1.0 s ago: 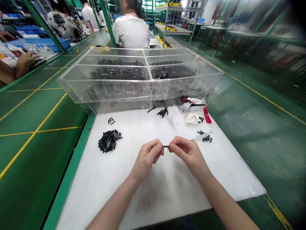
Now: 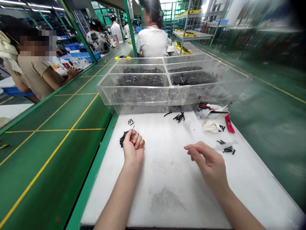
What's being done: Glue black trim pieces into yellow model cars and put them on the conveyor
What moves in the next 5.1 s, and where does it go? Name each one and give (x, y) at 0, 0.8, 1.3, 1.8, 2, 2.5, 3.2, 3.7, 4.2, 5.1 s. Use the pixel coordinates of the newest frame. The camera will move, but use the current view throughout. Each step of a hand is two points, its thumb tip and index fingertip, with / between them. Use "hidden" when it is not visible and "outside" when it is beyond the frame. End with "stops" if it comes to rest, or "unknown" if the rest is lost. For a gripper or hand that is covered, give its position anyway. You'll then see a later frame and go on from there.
left hand: (133, 127)/(133, 134) (172, 141)/(184, 159) (178, 143)/(182, 158) (185, 150)/(182, 161) (183, 148)/(181, 159) (170, 139)/(184, 148) (183, 149)/(182, 160) (185, 152)/(180, 163) (185, 150)/(181, 164) (193, 162)/(186, 173)
right hand: (191, 149)/(185, 151) (175, 160)/(175, 160) (184, 149)/(185, 152) (192, 146)/(190, 152) (188, 148)/(190, 154) (220, 170)/(224, 179) (188, 158)/(187, 160) (192, 159)/(191, 166) (190, 161)/(191, 167) (238, 154)/(234, 153)

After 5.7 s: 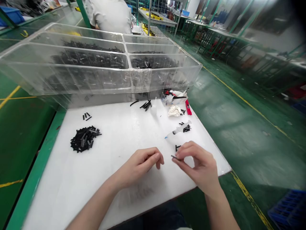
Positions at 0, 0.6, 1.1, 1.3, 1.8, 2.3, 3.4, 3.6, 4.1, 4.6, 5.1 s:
short black trim piece: (175, 158) (161, 166) (183, 150) hidden hidden hidden hidden hidden hidden hidden hidden
short black trim piece: hidden hidden hidden hidden hidden (193, 133) (151, 145) (150, 148) hidden hidden hidden
left hand: (162, 153)/(161, 167) (160, 157)/(151, 170) (164, 158)/(163, 169) (164, 158)/(161, 167) (162, 156)/(159, 164) (155, 149)/(157, 157) (148, 143)/(146, 152) (146, 141)/(145, 150) (105, 131)/(103, 134) (99, 127)/(95, 131) (157, 150)/(158, 161)
right hand: (177, 157)/(181, 158) (164, 167)/(167, 169) (183, 148)/(184, 151) (184, 149)/(184, 153) (182, 126)/(179, 125) (188, 131)/(188, 128) (154, 147)/(153, 145) (153, 151)/(152, 150) (189, 134)/(186, 136) (189, 122)/(189, 123) (163, 154)/(165, 149)

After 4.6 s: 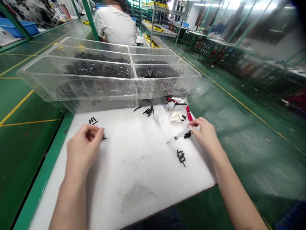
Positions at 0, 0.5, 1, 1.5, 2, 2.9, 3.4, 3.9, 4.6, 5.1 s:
short black trim piece: hidden hidden hidden hidden hidden hidden (175, 156) (163, 158) (182, 154) hidden
left hand: (105, 131)/(101, 135) (160, 154)/(161, 165) (158, 154)/(155, 166) (163, 164)/(160, 175) (165, 162)/(161, 171) (161, 158)/(159, 166) (165, 160)/(167, 167) (166, 161)/(164, 174) (161, 152)/(164, 165) (159, 150)/(162, 163)
right hand: (191, 127)/(190, 129) (166, 158)/(168, 153) (165, 154)/(166, 160) (166, 154)/(167, 159) (189, 136)/(188, 139) (188, 131)/(185, 132) (176, 152)/(175, 153) (165, 154)/(166, 158) (185, 150)/(186, 152) (193, 128)/(191, 130)

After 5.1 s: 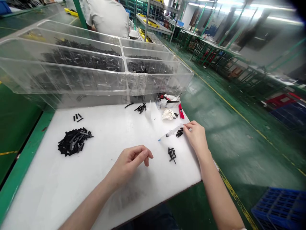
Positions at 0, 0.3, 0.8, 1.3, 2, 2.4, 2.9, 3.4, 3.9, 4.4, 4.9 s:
short black trim piece: hidden (178, 148) (157, 157) (154, 161) hidden hidden hidden hidden hidden hidden hidden
short black trim piece: hidden hidden hidden hidden hidden hidden (180, 140) (156, 155) (175, 158) hidden hidden
short black trim piece: hidden hidden hidden hidden hidden hidden hidden hidden hidden (157, 168) (162, 164)
left hand: (150, 149)/(152, 162) (152, 154)/(155, 166) (155, 161)/(154, 173) (150, 154)/(149, 168) (154, 155)/(155, 164) (153, 153)/(153, 162) (152, 152)/(154, 162) (155, 158)/(153, 167) (153, 152)/(153, 160) (157, 160)/(153, 173) (157, 159)/(153, 171)
right hand: (184, 126)/(182, 129) (180, 143)/(178, 149) (161, 153)/(156, 152) (156, 163)/(155, 162) (183, 146)/(181, 145) (184, 130)/(181, 130) (181, 140)/(180, 140) (164, 153)/(160, 153) (173, 155)/(175, 159) (160, 165)/(160, 174) (164, 164)/(165, 172)

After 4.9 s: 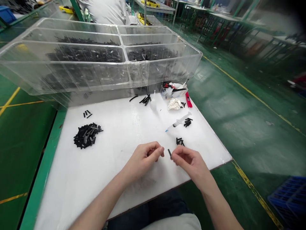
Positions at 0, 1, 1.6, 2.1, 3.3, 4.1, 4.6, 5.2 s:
short black trim piece: hidden (172, 145) (159, 150) (160, 151) hidden hidden hidden hidden
left hand: (164, 148)/(161, 159) (159, 141)/(161, 153) (157, 142)/(153, 156) (157, 144)/(155, 158) (141, 140)/(143, 138) (92, 136)/(85, 128) (134, 177)/(131, 170) (121, 181)/(129, 177)
right hand: (172, 153)/(173, 160) (175, 145)/(174, 147) (160, 153)/(161, 156) (162, 151)/(163, 154) (153, 145)/(151, 143) (138, 164)/(135, 169) (135, 168)/(137, 164) (136, 164)/(137, 165)

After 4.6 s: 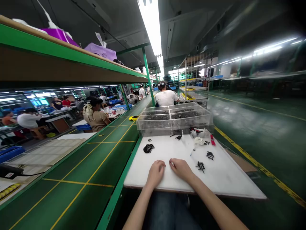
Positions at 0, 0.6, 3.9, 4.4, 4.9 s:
yellow model car: (134, 119) (134, 119) hidden (112, 154) (109, 156)
left hand: (168, 169)/(166, 166) (161, 166)/(165, 168) unknown

